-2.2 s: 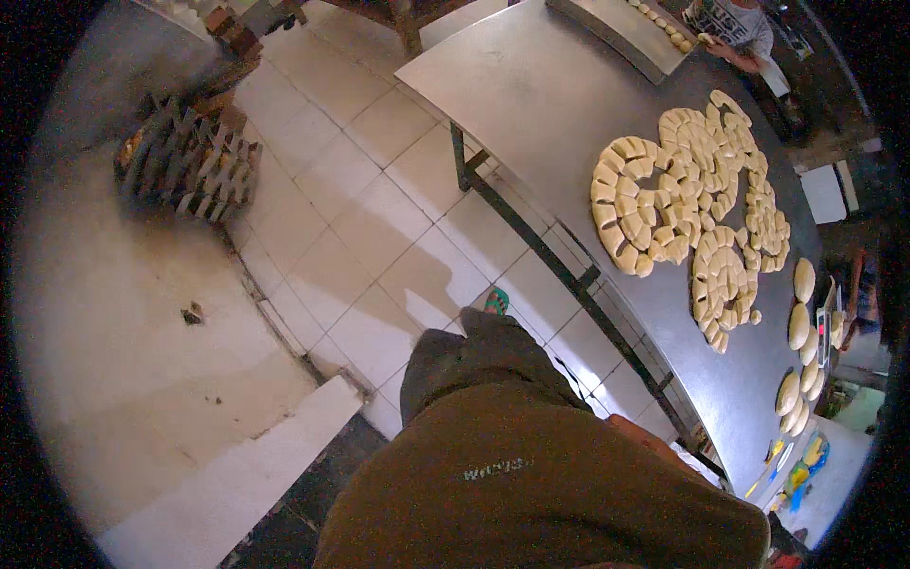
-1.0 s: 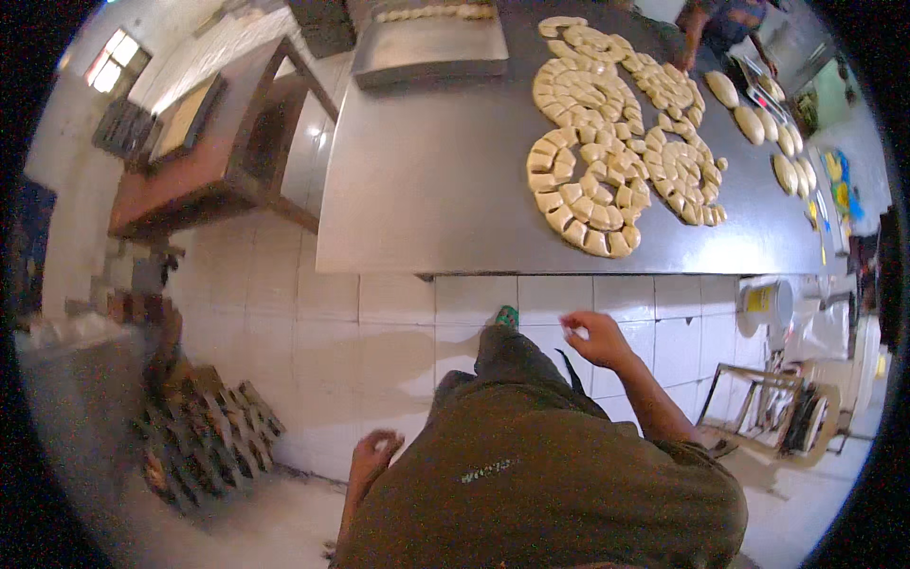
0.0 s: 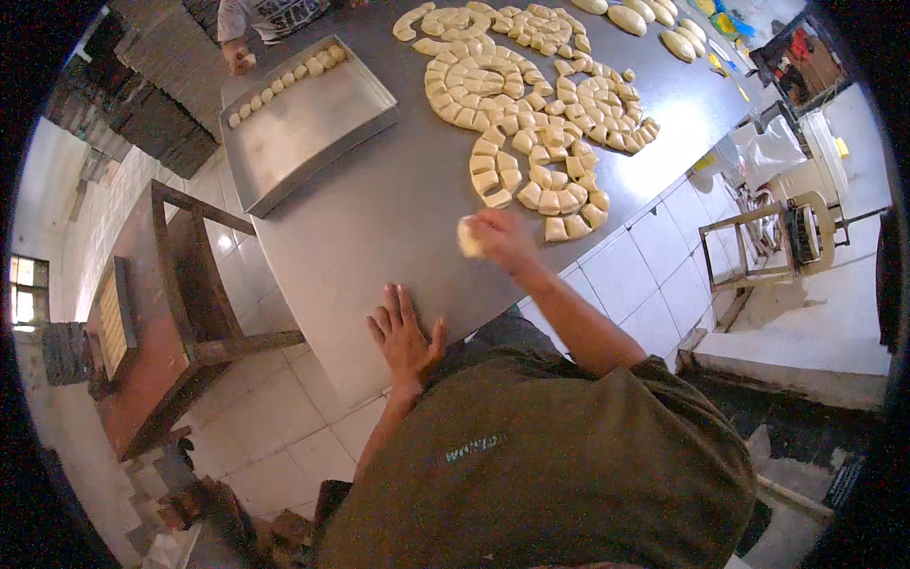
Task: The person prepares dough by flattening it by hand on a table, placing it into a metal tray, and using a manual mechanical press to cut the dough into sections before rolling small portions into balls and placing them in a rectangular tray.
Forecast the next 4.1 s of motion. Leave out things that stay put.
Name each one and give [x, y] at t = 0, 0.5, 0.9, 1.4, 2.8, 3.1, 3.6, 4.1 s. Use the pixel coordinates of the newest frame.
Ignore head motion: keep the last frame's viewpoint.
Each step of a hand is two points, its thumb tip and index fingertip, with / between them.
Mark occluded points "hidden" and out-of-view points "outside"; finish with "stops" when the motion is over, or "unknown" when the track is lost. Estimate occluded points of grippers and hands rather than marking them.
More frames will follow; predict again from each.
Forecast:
small dough piece: [468, 239] [353, 346] [365, 345] [344, 282] [356, 272] [351, 273] [287, 221] [252, 191]
small dough piece: [473, 228] [464, 232] [454, 274] [441, 214] [436, 231] [359, 287] [298, 227] hidden
left hand: [436, 319]/[398, 290] [362, 324]/[361, 309] [381, 324]/[372, 312] [363, 276]/[355, 270] [321, 267]/[293, 251] [323, 268]/[294, 253] [328, 270]/[300, 256] [312, 273]/[286, 257]
right hand: [474, 228]/[473, 231] [449, 257]/[450, 246] [428, 267]/[437, 261] [422, 217]/[430, 210] [423, 220]/[426, 216] [342, 265]/[350, 253] [292, 215]/[302, 204] [478, 202]/[485, 206]

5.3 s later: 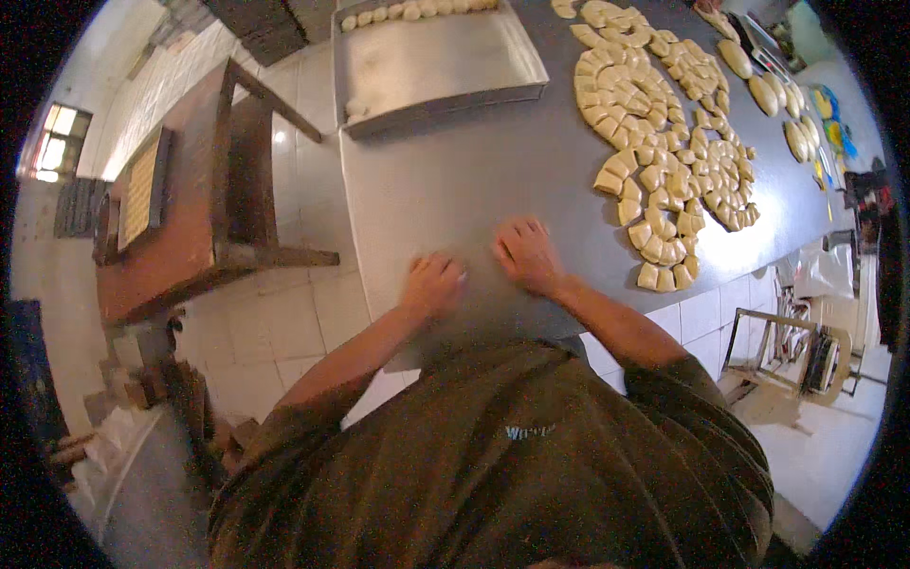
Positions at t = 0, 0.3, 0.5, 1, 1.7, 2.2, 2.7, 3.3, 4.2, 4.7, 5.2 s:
small dough piece: [438, 280] [456, 247] [421, 217] [435, 232] [383, 95] hidden hidden [368, 98] stops
small dough piece: [523, 249] [514, 221] [550, 186] [524, 225] [383, 105] hidden hidden hidden hidden hidden [360, 113]
small dough piece: hidden hidden hidden hidden hidden [647, 274] [647, 269] [450, 258] [406, 222] [437, 235] [390, 127]
small dough piece: hidden hidden hidden hidden hidden [665, 278] [657, 281] [506, 244] [526, 197] [524, 225] [402, 149]
left hand: [454, 262]/[450, 251] [465, 236]/[458, 230] [451, 225]/[444, 219] [435, 210]/[425, 187] [402, 205]/[361, 183] [393, 198]/[354, 177] [408, 205]/[385, 184] [461, 265]/[452, 251] [434, 225]/[429, 219] [444, 215]/[428, 189] [398, 216]/[359, 195]
right hand: [507, 223]/[514, 218] [504, 207]/[510, 203] [524, 188]/[528, 187] [510, 207]/[514, 202] [368, 91]/[395, 93] [637, 278]/[643, 275] [633, 262]/[639, 270] [499, 254]/[506, 247] [511, 207]/[515, 199] [510, 213]/[514, 207] [384, 135]/[392, 123]

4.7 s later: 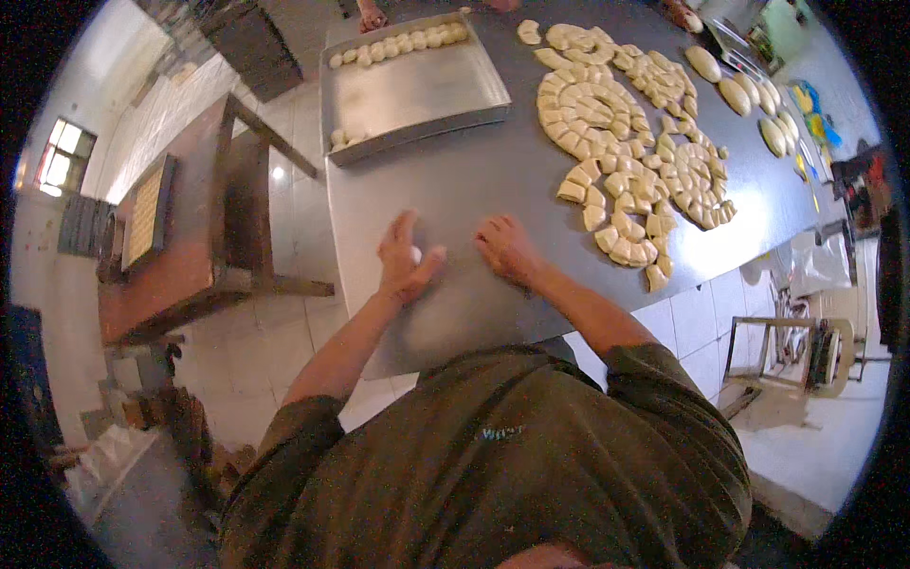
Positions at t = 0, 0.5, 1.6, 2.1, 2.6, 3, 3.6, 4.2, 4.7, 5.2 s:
small dough piece: [414, 255] [364, 159] [365, 127] stops
small dough piece: [498, 245] [373, 179] hidden hidden hidden hidden hidden hidden [355, 135] [355, 135]
small dough piece: hidden hidden [544, 234] [381, 288] [406, 284] [381, 296] [405, 259] [387, 257] [393, 119] [383, 121]
small dough piece: hidden hidden [551, 207] [508, 264] [489, 243] [507, 255] [502, 226] [407, 266] [403, 127] hidden
left hand: [420, 237]/[405, 214] [380, 241]/[345, 223] [400, 240]/[381, 221] [406, 274]/[395, 257] [416, 271]/[412, 262] [404, 271]/[399, 265] [413, 245]/[408, 241] [340, 228]/[333, 218] [371, 224]/[333, 207] [361, 222]/[324, 208]
right hand: [484, 234]/[488, 228] [364, 166]/[372, 155] [530, 220]/[547, 212] [496, 258]/[505, 241] [473, 241]/[482, 227] [483, 228]/[493, 222] [484, 210]/[490, 204] [402, 263]/[408, 240] [387, 114]/[403, 100] [555, 187]/[580, 179]

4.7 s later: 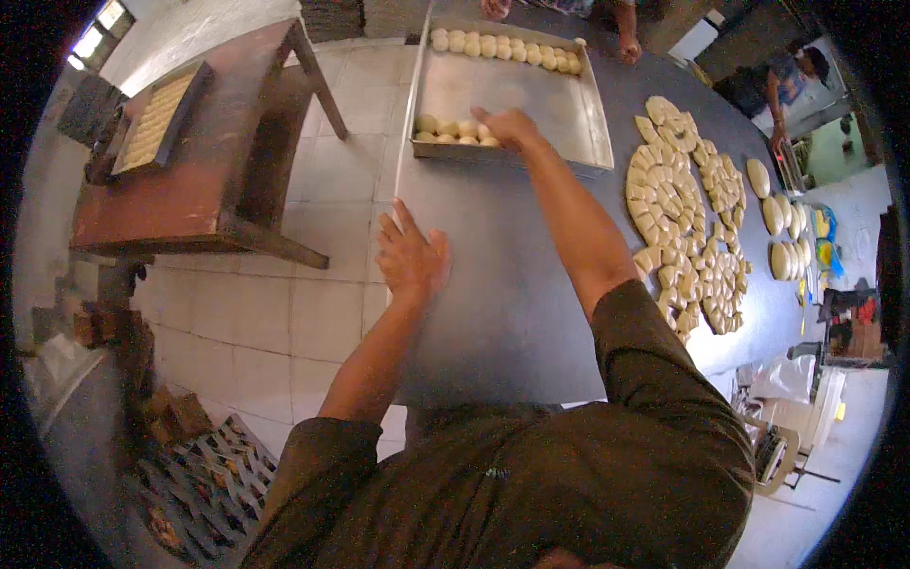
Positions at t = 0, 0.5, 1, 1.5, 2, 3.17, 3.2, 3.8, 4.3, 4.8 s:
small dough piece: hidden [632, 262] [403, 308] [400, 292] [458, 273] [439, 257] [449, 229] [495, 131] stops
small dough piece: hidden [646, 253] [585, 315] [550, 300] [530, 259] [451, 273] [461, 246] hidden hidden hidden
small dough piece: hidden hidden hidden hidden hidden hidden hidden hidden [644, 237] [441, 237]
small dough piece: hidden hidden hidden hidden hidden hidden hidden hidden [659, 249] [583, 315]
left hand: [432, 234]/[397, 203] [422, 229]/[386, 200] [414, 288]/[405, 292] [427, 294]/[431, 279] [467, 269]/[458, 266] [414, 220]/[388, 200] [418, 221]/[389, 199] [420, 219]/[379, 192] [423, 214]/[388, 184] [446, 204]/[454, 198]
right hand: [480, 123]/[497, 114] [618, 259]/[638, 256] [556, 333]/[565, 314] [539, 298]/[547, 283] [515, 284]/[526, 268] [449, 246]/[452, 235] [460, 219]/[461, 210] [494, 219]/[514, 189] [633, 240]/[638, 235] [561, 293]/[555, 290]

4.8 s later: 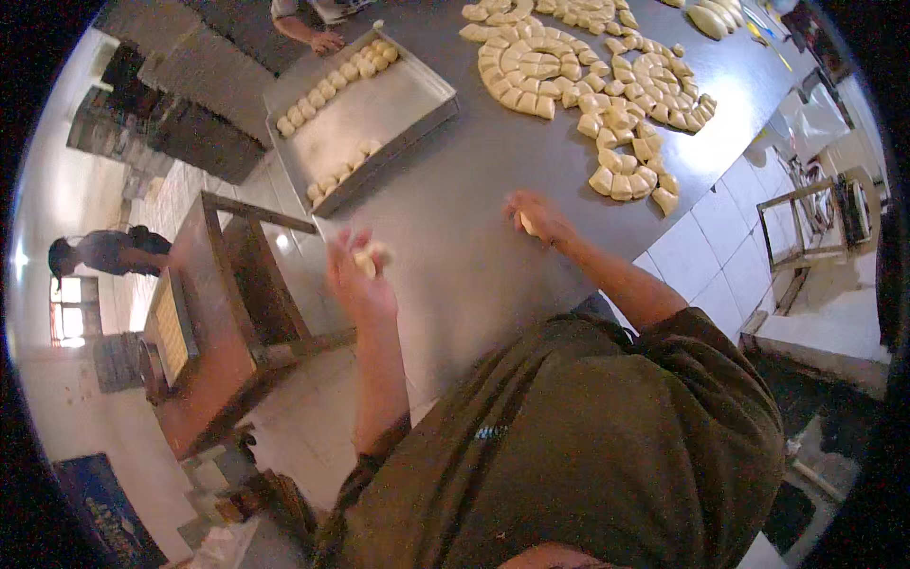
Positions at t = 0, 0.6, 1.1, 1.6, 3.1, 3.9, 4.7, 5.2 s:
small dough piece: [368, 260] [415, 342] [406, 272] [433, 317] [381, 139] stops
small dough piece: [529, 223] [556, 272] [520, 200] [544, 246] [558, 212] [400, 142] stops
small dough piece: [518, 211] [488, 148] [488, 148] [488, 148] [488, 148] hidden [443, 252] [441, 361]
small dough piece: hidden hidden hidden hidden hidden hidden [467, 255] [505, 289]
left hand: [349, 240]/[358, 228] [425, 317]/[421, 286] [434, 291]/[426, 285] [434, 298]/[428, 295] [362, 256]/[351, 247] [378, 242]/[340, 240] [441, 243]/[428, 238] [445, 338]/[434, 326]
right hand: [496, 222]/[494, 223] [514, 227]/[516, 210] [494, 213]/[502, 205] [510, 229]/[518, 214] [519, 212]/[520, 201] [403, 126]/[420, 122] [453, 245]/[460, 238] [493, 288]/[501, 278]

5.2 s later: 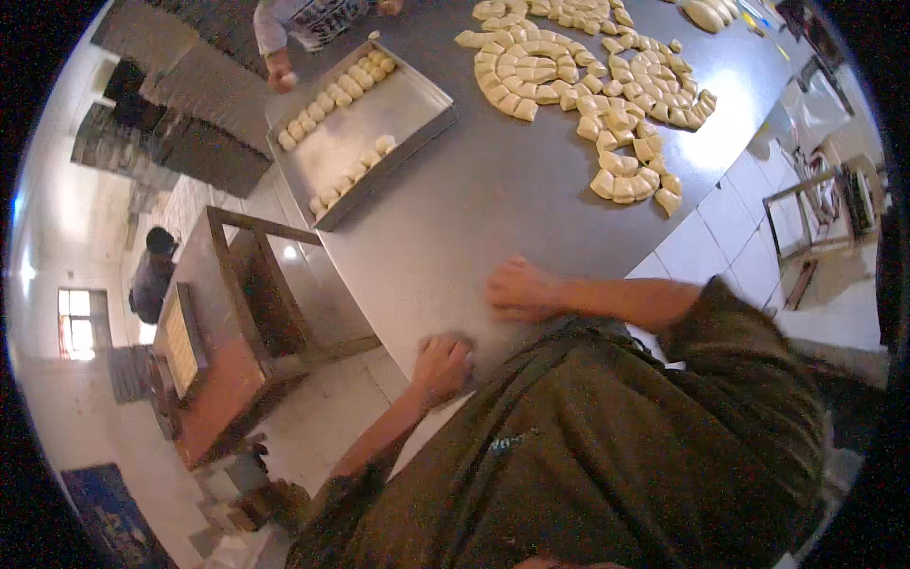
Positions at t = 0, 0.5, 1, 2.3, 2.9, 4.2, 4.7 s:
small dough piece: [448, 363] [393, 312] [422, 278] [388, 119] [402, 131] stops
small dough piece: [512, 290] [525, 212] [506, 195] [416, 119] [425, 133] hidden hidden
small dough piece: hidden hidden hidden hidden [535, 106] [448, 282] [408, 311]
small dough piece: hidden hidden hidden hidden [551, 101] [497, 224] [525, 217]
left hand: [452, 340]/[441, 327] [410, 284]/[402, 283] [431, 269]/[425, 270] [382, 244]/[345, 249] [385, 242]/[346, 245] [449, 266]/[437, 265] [420, 281]/[412, 282]
right hand: [499, 289]/[508, 280] [510, 217]/[513, 208] [494, 212]/[498, 198] [398, 124]/[406, 111] [529, 116]/[537, 103] [480, 243]/[490, 230] [511, 227]/[515, 214]

